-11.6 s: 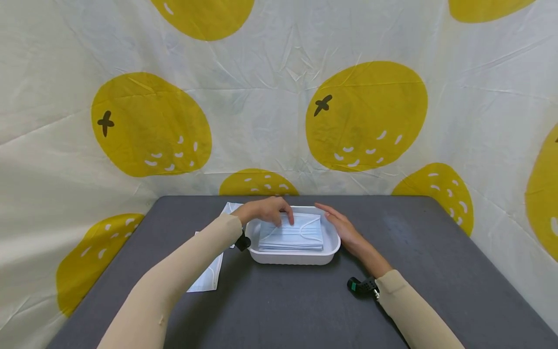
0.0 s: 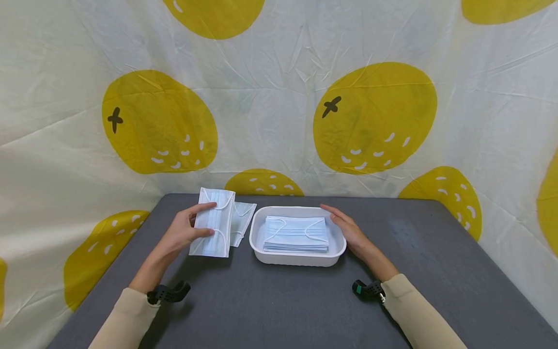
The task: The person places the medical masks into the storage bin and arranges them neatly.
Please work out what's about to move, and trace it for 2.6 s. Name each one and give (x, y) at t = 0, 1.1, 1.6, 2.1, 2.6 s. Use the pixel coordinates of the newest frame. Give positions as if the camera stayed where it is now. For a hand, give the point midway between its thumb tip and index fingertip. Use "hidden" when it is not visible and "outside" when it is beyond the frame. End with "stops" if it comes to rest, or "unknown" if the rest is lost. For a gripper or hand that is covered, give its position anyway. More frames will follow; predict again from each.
light blue medical mask: (213, 223) (219, 223) (234, 221) (252, 215) (271, 208)
left hand: (219, 218) (226, 217) (240, 217) (260, 210) (276, 205)

